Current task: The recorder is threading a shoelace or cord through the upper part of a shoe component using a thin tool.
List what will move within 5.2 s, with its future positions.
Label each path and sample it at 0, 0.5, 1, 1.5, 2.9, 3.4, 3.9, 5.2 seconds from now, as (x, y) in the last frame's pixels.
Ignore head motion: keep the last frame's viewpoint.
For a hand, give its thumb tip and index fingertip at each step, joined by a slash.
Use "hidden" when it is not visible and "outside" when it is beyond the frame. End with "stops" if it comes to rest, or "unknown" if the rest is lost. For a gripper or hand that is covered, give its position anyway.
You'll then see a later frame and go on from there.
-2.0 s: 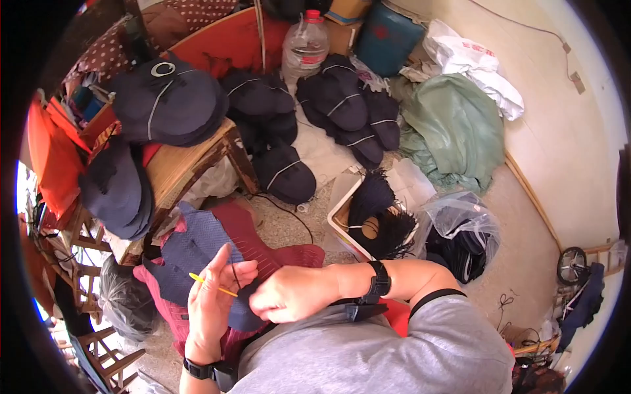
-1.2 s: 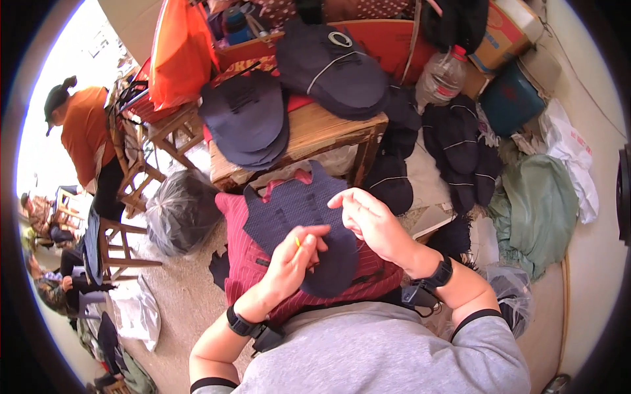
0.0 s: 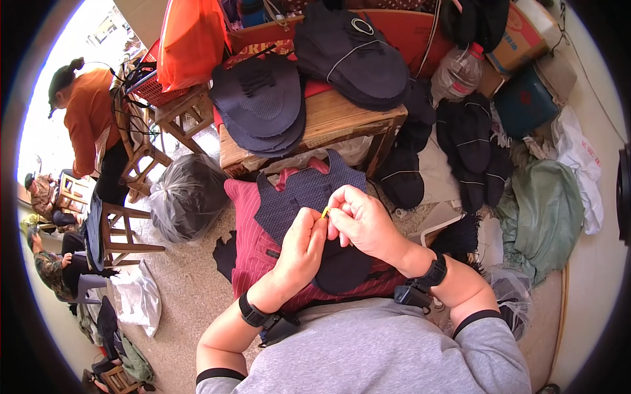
yellow lacing needle: (324, 213) (328, 214) (333, 235) (341, 196) (300, 222) (330, 198) (317, 232) (330, 202)
black shoelace cord: (328, 210) (341, 218) (355, 228) hidden hidden hidden (321, 205) hidden
navy mesh shoe upper: (317, 217) (317, 217) (317, 217) (326, 220) (314, 237) (322, 233) (319, 226) (332, 224)
left hand: (320, 220)/(323, 225) (323, 224)/(324, 222) (328, 244)/(328, 236) (324, 225)/(321, 195) (296, 236)/(280, 244) (322, 223)/(329, 218) (304, 246)/(303, 242) (347, 269)/(358, 233)
right hand: (329, 210)/(328, 213) (332, 214)/(331, 210) (372, 195)/(365, 202) (358, 191)/(362, 191) (314, 215)/(325, 202) (322, 209)/(329, 196) (330, 211)/(319, 183) (336, 207)/(342, 205)

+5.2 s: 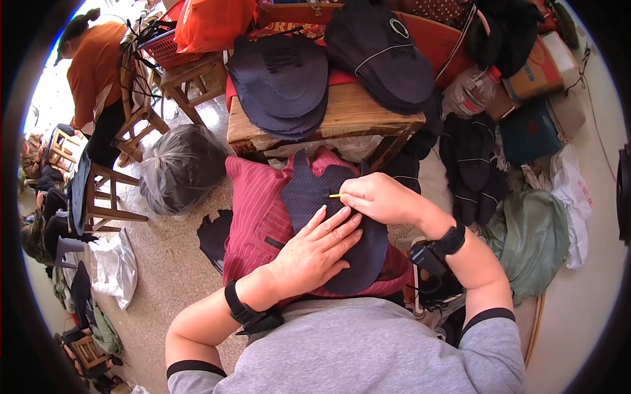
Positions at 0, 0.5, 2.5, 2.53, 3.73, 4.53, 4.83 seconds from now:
yellow lacing needle: (338, 196) (344, 197) (272, 189) (255, 184) (292, 191) (233, 201) (221, 206)
black shoelace cord: hidden hidden (319, 201) (313, 201) (333, 204) (314, 206) (312, 207)
left hand: (344, 266)/(362, 232) (344, 267)/(362, 232) (251, 202)/(260, 196) (238, 201)/(247, 196) (290, 219)/(279, 225) (235, 220)/(225, 230) (221, 223)/(212, 233)
right hand: (344, 201)/(350, 200) (360, 207)/(370, 201) (331, 227)/(357, 177) (331, 227)/(359, 177) (365, 197)/(360, 208) (367, 198)/(364, 202) (358, 201)/(360, 202)

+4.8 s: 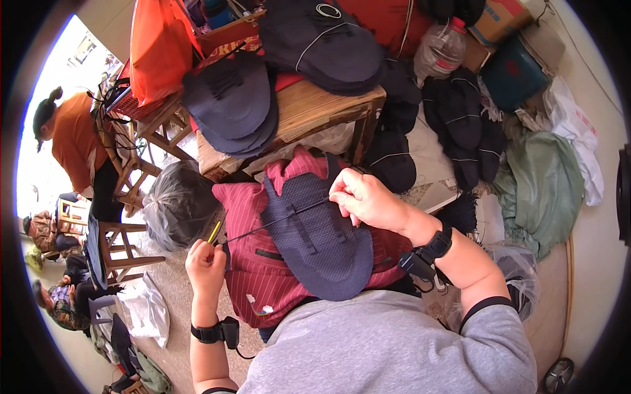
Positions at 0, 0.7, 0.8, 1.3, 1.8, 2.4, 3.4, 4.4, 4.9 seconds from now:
yellow lacing needle: (214, 232) (299, 221) (299, 219) (314, 212) (321, 217) (349, 205) (447, 148) (354, 199) (361, 196)
black shoelace cord: (293, 213) (309, 206) (310, 205) (313, 204) (314, 206) (234, 238) (359, 207) (320, 210) (326, 207)
left hand: (219, 248)/(212, 258) (283, 234)/(284, 228) (285, 227)/(284, 223) (298, 218)/(298, 215) (309, 223)/(308, 221) (319, 233)/(311, 213) (315, 240)/(294, 203) (312, 266)/(317, 241) (313, 269)/(324, 242)
right hand: (333, 196)/(336, 196) (342, 204)/(339, 200) (343, 209)/(339, 203) (335, 219)/(336, 209) (333, 221)/(334, 210) (361, 200)/(354, 203) (443, 152)/(435, 154) (350, 216)/(354, 205) (359, 204)/(365, 199)

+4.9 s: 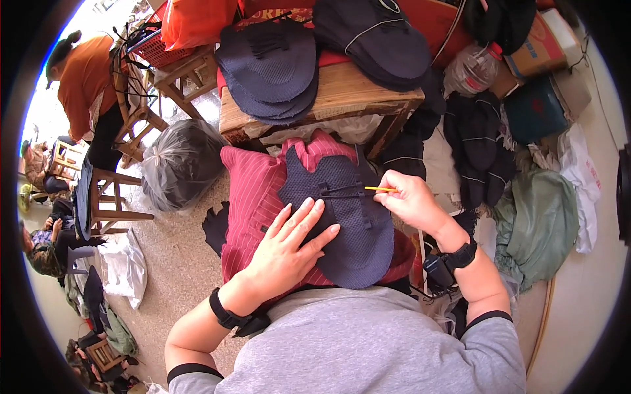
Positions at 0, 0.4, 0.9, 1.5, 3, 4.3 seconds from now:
yellow lacing needle: (381, 189) (352, 209) (339, 213) (318, 217) (248, 186) (377, 216)
left hand: (319, 254)/(338, 228) (319, 257)/(339, 231) (320, 256)/(339, 231) (321, 225)/(310, 217) (232, 214)/(233, 194) (331, 245)/(337, 221)
right hand: (376, 197)/(383, 193) (365, 209)/(370, 202) (347, 215)/(348, 206) (337, 219)/(345, 210) (366, 210)/(370, 194) (379, 219)/(378, 206)

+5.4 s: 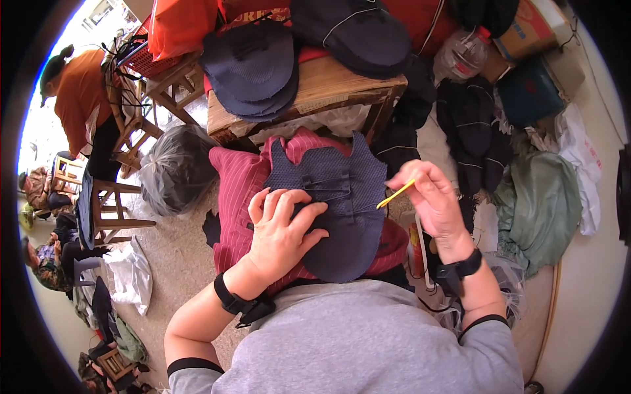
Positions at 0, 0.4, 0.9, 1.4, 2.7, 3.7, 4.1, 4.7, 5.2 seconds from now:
yellow lacing needle: (397, 193) (413, 165) (429, 135) (306, 200) (324, 219) (335, 214) (336, 214) (340, 218) (358, 182)
black shoelace cord: (328, 192) (330, 194) (334, 195) hidden (329, 187) (331, 198) (326, 198) (331, 199) (338, 203)
left hand: (321, 235)/(320, 208) (319, 236)/(309, 219) (300, 239)/(308, 218) (306, 218)/(318, 211) (312, 228)/(306, 225) (321, 241)/(311, 225) (330, 238)/(310, 225) (330, 232)/(306, 219) (332, 233)/(306, 219)
right hand: (413, 175)/(405, 180) (419, 151)/(416, 159) (429, 137)/(420, 141) (316, 208)/(308, 203) (334, 230)/(336, 212) (352, 212)/(356, 202) (345, 223)/(360, 207) (348, 229)/(367, 218) (363, 190)/(363, 189)

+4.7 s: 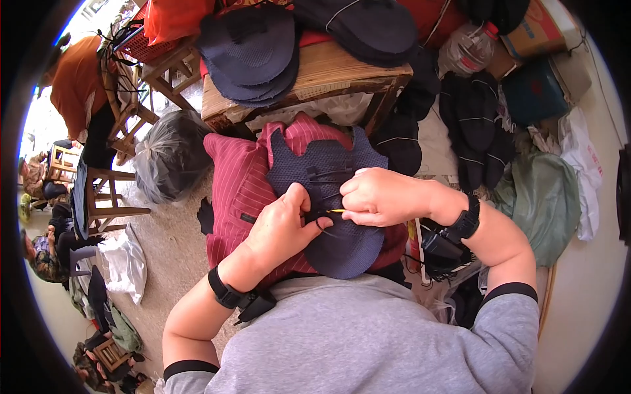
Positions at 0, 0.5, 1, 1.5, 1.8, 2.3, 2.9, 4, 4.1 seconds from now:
yellow lacing needle: (337, 211) (357, 174) (360, 202) (422, 160) (413, 174) (386, 157) (367, 169) (345, 192) (345, 193)
black shoelace cord: (328, 190) (335, 195) (331, 202) (334, 192) (336, 193) (319, 185) (322, 178) (314, 181) (314, 182)
navy mesh shoe upper: (333, 203) (337, 203) (334, 204) (335, 203) (335, 202) (324, 195) (326, 193) (317, 191) (317, 191)
left hand: (326, 224)/(302, 210) (328, 225)/(301, 210) (327, 225)/(300, 209) (320, 227)/(299, 205) (295, 201)/(279, 165) (279, 197)/(281, 177) (298, 205)/(308, 182) (316, 229)/(341, 205) (317, 229)/(342, 206)
right hand: (345, 222)/(365, 212) (363, 183)/(362, 182) (345, 198)/(326, 187) (396, 167)/(375, 162) (395, 171)/(373, 164) (389, 181)/(392, 180) (381, 186)/(388, 183) (366, 188)/(370, 191) (363, 188)/(367, 191)

